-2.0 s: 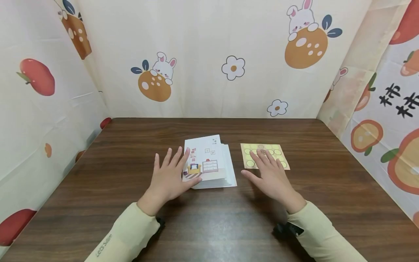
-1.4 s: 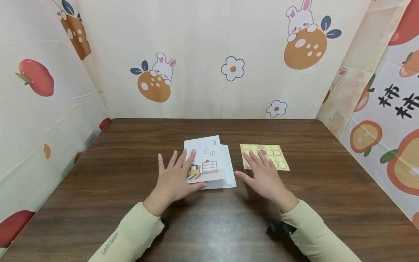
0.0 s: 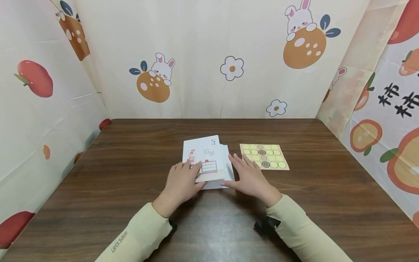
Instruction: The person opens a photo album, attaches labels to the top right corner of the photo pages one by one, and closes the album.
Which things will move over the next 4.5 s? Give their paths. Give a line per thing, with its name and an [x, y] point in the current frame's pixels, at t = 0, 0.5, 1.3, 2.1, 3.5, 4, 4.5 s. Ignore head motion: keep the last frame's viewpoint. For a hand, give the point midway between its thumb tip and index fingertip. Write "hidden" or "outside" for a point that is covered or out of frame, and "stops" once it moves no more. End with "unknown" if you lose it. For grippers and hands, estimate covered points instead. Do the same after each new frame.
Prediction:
white photo album: [208, 163] [206, 162] [204, 160] [199, 160] [190, 160] [187, 161] [186, 162]
left hand: [204, 174] [200, 172] [189, 158] [177, 150] [158, 159] [153, 164] [154, 166]

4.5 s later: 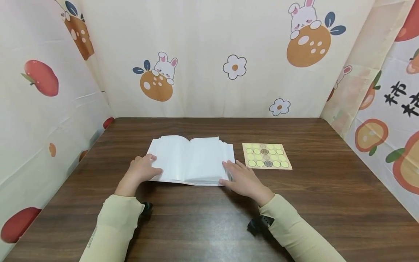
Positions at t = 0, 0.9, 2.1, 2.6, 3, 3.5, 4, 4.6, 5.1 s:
left hand: [157, 165] [172, 159] [206, 171] [204, 166] [198, 151] [193, 150] [184, 146] [169, 149] [162, 159]

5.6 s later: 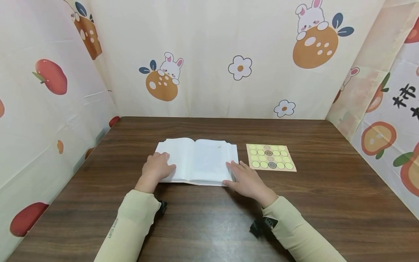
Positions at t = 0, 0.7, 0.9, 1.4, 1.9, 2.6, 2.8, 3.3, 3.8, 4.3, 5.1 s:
left hand: [169, 161] [210, 164] [211, 172] [209, 175] [207, 164] [195, 152] [191, 152] [176, 152] [169, 158] [168, 164] [167, 162]

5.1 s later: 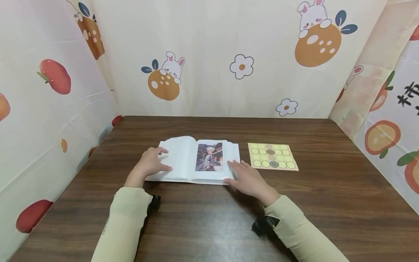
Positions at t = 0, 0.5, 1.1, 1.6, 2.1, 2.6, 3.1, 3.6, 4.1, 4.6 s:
yellow sticker sheet: [272, 156] [272, 156] [272, 156] [272, 156] [272, 156] [272, 156] [271, 156] [271, 157] [269, 154] [269, 147]
round gray sticker: [274, 164] [274, 164] [274, 164] [274, 164] [274, 164] [274, 164] [273, 164] [273, 164] [271, 162] [269, 157]
left hand: [168, 161] [183, 147] [204, 142] [221, 142] [235, 142] [245, 145] [251, 148] [255, 148] stops
right hand: [226, 171] [234, 162] [248, 155] [259, 154] [270, 152] [280, 151] [286, 152] [286, 153] [285, 156] [286, 152]

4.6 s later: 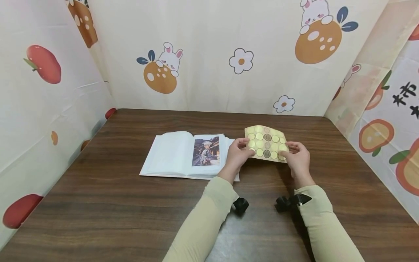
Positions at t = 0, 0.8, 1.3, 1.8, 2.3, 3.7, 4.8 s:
yellow sticker sheet: [267, 143] [262, 136] [260, 132] [258, 130] [252, 130] [249, 130] [256, 136]
round gray sticker: [267, 154] [266, 144] [261, 140] [260, 139] [258, 138] [260, 140] [265, 140]
left hand: [254, 147] [258, 141] [255, 134] [256, 135] [256, 134] [258, 135] [252, 138]
right hand: [284, 149] [284, 141] [280, 139] [270, 137] [260, 140] [263, 140] [271, 140]

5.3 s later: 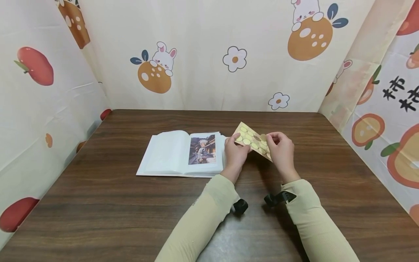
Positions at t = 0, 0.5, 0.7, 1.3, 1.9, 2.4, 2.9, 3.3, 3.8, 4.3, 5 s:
yellow sticker sheet: [254, 140] [259, 148] [261, 150] [264, 153] stops
round gray sticker: [263, 137] [263, 138] [263, 138] [262, 139] [262, 138] [258, 137] [252, 136] [247, 135] [238, 134] [229, 131] [220, 130]
left hand: [246, 141] [252, 149] [254, 155] [252, 151] [229, 146] [214, 147] [212, 156] [213, 160] stops
right hand: [270, 137] [270, 138] [269, 138] [267, 138] [265, 137] [261, 137] [256, 135] [252, 134] [241, 133] [231, 130] [223, 129]

